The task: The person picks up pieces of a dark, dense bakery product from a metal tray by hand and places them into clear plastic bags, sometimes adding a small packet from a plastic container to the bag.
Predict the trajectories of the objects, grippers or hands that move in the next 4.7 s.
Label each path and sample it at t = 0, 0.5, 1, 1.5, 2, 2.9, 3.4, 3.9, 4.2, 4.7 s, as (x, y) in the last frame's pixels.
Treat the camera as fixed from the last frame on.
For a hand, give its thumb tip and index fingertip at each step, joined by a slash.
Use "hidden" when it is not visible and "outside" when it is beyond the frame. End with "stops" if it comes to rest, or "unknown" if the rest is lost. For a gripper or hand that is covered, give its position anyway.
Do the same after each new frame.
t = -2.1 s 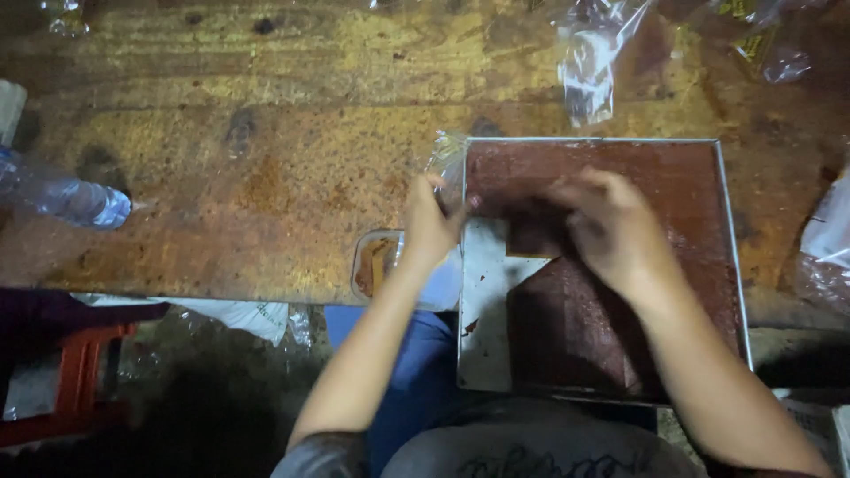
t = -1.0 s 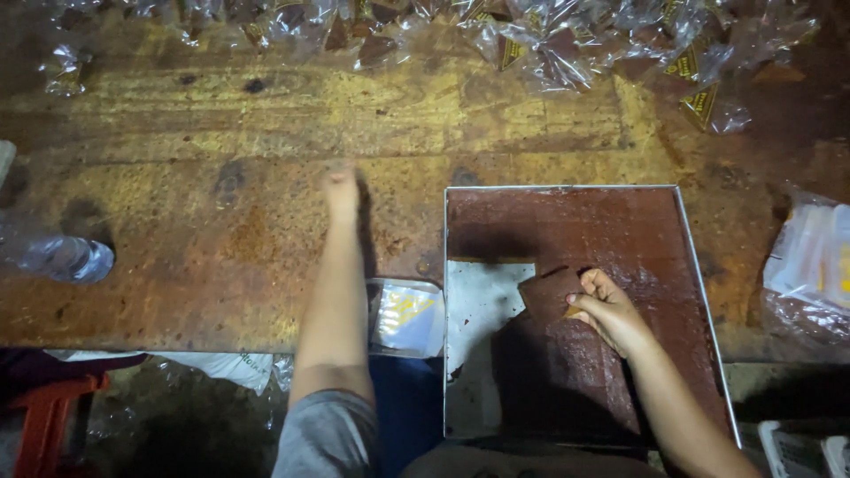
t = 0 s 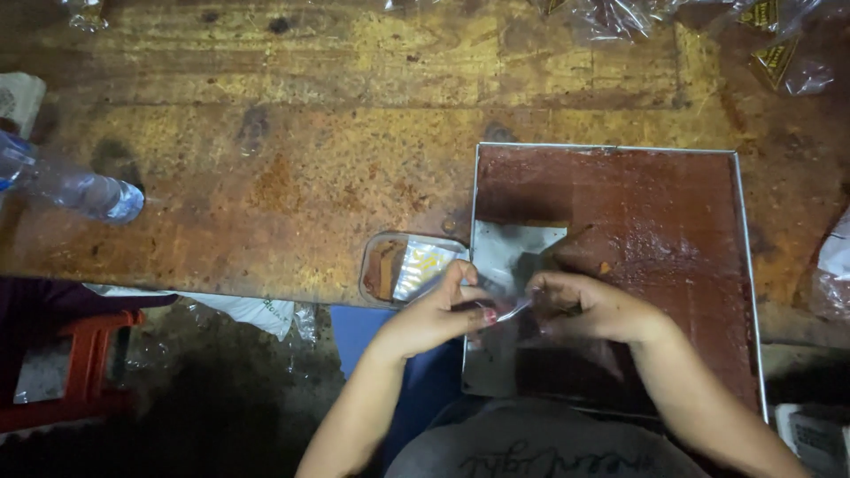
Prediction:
clear plastic bag: (494, 285) (493, 271) (503, 254) (483, 233) (623, 117) hidden hidden hidden hidden hidden
brown cake slice: (571, 247) (590, 241) (506, 283) (506, 249) (630, 124) hidden hidden hidden hidden hidden
brown cake slice: hidden (568, 264) (568, 264) (568, 264) (568, 264) (556, 157) hidden hidden hidden hidden
brown cake slice: hidden hidden hidden hidden hidden hidden hidden hidden (505, 275) (527, 241)
left hand: (493, 318)/(474, 287) (486, 299)/(486, 277) (487, 309)/(513, 267) (522, 290)/(536, 256) (461, 293)/(468, 271) (477, 288)/(468, 261) (464, 292)/(462, 291) (456, 288)/(452, 288) (444, 285)/(449, 260) (438, 291)/(454, 264)
right hand: (541, 333)/(518, 296) (586, 239)/(606, 221) (533, 302)/(524, 307) (531, 283)/(522, 262) (631, 225)/(655, 171) (570, 230)/(566, 181) (526, 328)/(539, 315) (535, 323)/(538, 303) (521, 313)/(508, 290) (525, 256)/(529, 240)

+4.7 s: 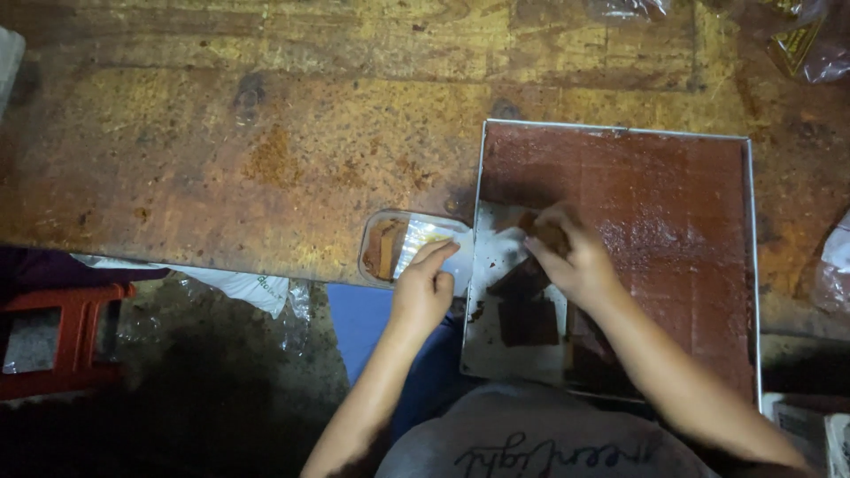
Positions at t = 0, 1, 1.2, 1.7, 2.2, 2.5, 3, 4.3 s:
brown cake slice: (521, 279) (521, 279) (521, 279) (521, 279) (521, 279) (535, 254) (517, 261) hidden
brown cake slice: (529, 321) (529, 321) (529, 321) (529, 321) (529, 321) (529, 321) (529, 321) (516, 278)
clear plastic bag: hidden hidden (451, 254) (467, 217) hidden hidden hidden hidden
left hand: (441, 274)/(458, 246) (467, 280)/(466, 273) (462, 270)/(467, 269) (495, 268)/(507, 225) (477, 276)/(469, 273) (462, 262)/(457, 258) (509, 280)/(516, 266) (471, 271)/(477, 259)
right hand: (531, 240)/(537, 225) (555, 243)/(538, 212) (506, 261)/(502, 244) (523, 295)/(498, 241) (557, 240)/(562, 230) (507, 275)/(513, 250) (539, 275)/(538, 253) (524, 293)/(506, 235)

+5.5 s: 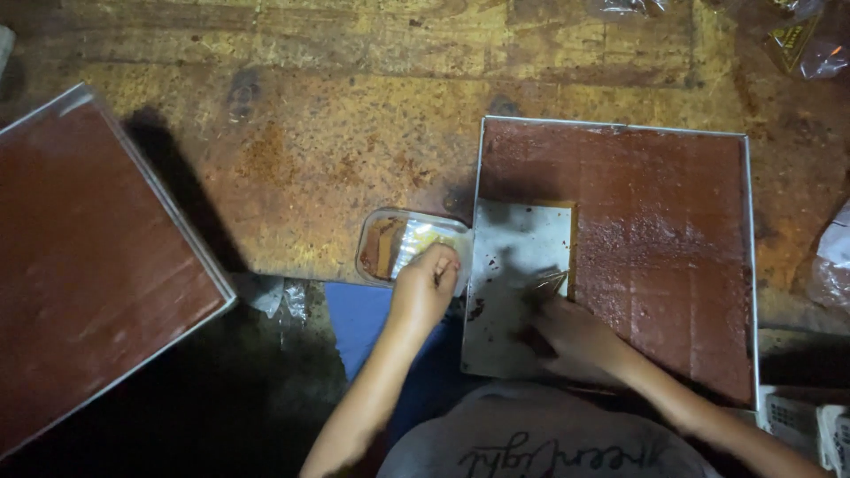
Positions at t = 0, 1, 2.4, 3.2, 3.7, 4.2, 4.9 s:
clear plastic bag: (449, 247) (489, 206) hidden hidden hidden hidden hidden
left hand: (457, 268)/(457, 264) (514, 260)/(528, 246) (448, 262)/(455, 236) (466, 270)/(458, 271) (466, 265)/(478, 229) (443, 284)/(455, 282) (448, 257)/(452, 245)
right hand: (540, 360)/(530, 318) (529, 272)/(534, 281) (527, 223)/(529, 197) (485, 287)/(486, 235) (496, 270)/(471, 258) (536, 210)/(502, 178) (517, 246)/(521, 241)

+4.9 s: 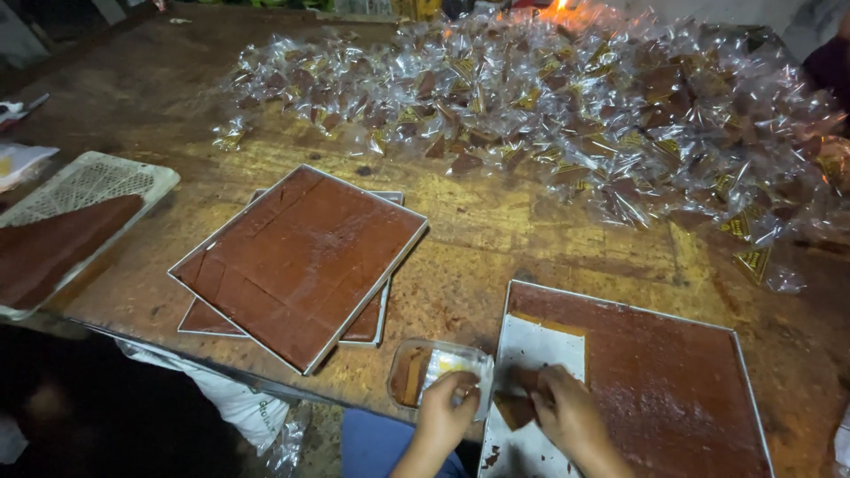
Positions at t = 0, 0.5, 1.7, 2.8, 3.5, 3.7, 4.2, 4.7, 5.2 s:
metal tray of brown cake: hidden hidden (327, 240) (327, 240) (327, 240) (327, 240) (309, 242) (297, 243) (376, 285)
brown cake slice: hidden hidden hidden (557, 350) (514, 381) (539, 391) hidden hidden hidden
clear plastic bag: hidden hidden hidden (470, 371) (498, 379) (529, 391) hidden hidden hidden
brown cake slice: hidden hidden hidden (562, 394) (562, 394) (562, 394) (562, 394) (561, 397) (558, 428)
left hand: (473, 392)/(478, 381) (532, 433)/(537, 399) (521, 403)/(536, 387) (476, 394)/(491, 365) (514, 430)/(534, 398) (451, 349)/(449, 340) (336, 308)/(330, 307) (291, 323)/(295, 324) (486, 397)/(484, 397)
right hand: (536, 395)/(540, 390) (530, 393)/(526, 432) (536, 382)/(525, 337) (582, 358)/(578, 343) (535, 408)/(537, 400) (552, 379)/(544, 377) (589, 389)/(596, 348) (583, 408)/(575, 391) (555, 440)/(539, 414)

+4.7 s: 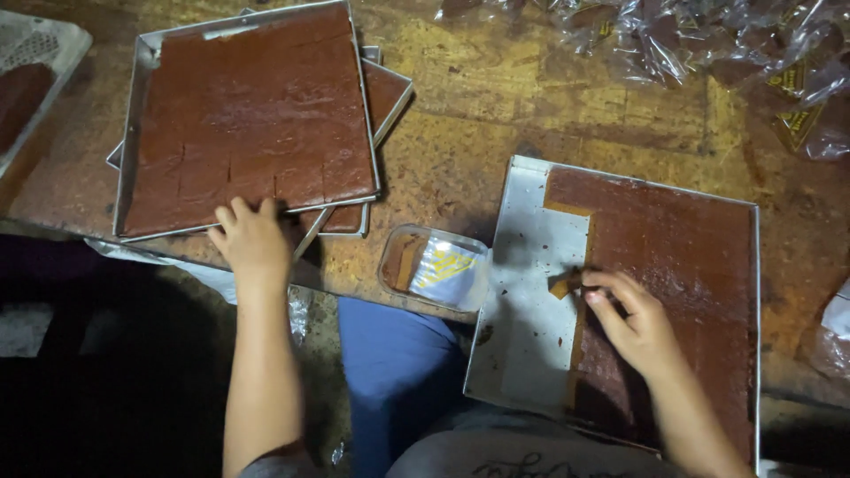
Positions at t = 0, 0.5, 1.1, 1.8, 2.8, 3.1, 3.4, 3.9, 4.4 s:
metal tray of brown cake: (247, 119) (358, 173) stops
brown cake slice: (566, 284) (558, 312) (513, 272) hidden hidden hidden hidden hidden hidden
brown cake slice: hidden hidden hidden (545, 321) (545, 321) (545, 321) (545, 321) (545, 321) (539, 337)
brown cake slice: hidden hidden hidden hidden (557, 265) (570, 277) (558, 254) (560, 268) hidden
clear plastic bag: hidden hidden hidden hidden hidden (478, 272) (473, 265) (551, 271) hidden
left hand: (266, 218)/(271, 219) (487, 286)/(483, 286) (476, 286)/(488, 255) (456, 291)/(467, 248) (486, 295)/(485, 287) (487, 275)/(482, 275) (485, 279)/(491, 266) (536, 287)/(534, 264) (471, 278)/(467, 272)
right hand: (590, 297)/(584, 280) (556, 325)/(541, 301) (519, 275)/(519, 265) (552, 213)/(557, 198) (576, 243)/(579, 203) (554, 288)/(572, 267) (580, 269)/(576, 248) (578, 266)/(570, 248) (524, 344)/(520, 319)

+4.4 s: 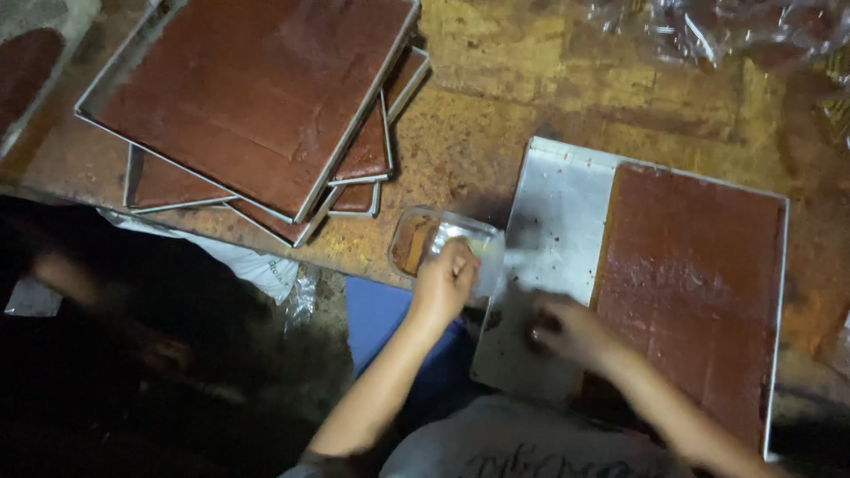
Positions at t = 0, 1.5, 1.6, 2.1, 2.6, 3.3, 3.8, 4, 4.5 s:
left hand: (475, 265)/(471, 259) (525, 335)/(538, 305) (529, 339)/(538, 305) (501, 274)/(490, 281) (497, 279)/(481, 279) (557, 325)/(570, 301) (499, 282)/(490, 286) (483, 268)/(491, 252) (357, 186)/(342, 153)
right hand: (527, 332)/(524, 307) (577, 400)/(587, 370) (594, 403)/(594, 376) (727, 380)/(730, 355) (552, 365)/(548, 312) (547, 317)/(537, 289) (554, 337)/(553, 324) (544, 381)/(545, 350) (532, 375)/(545, 352)

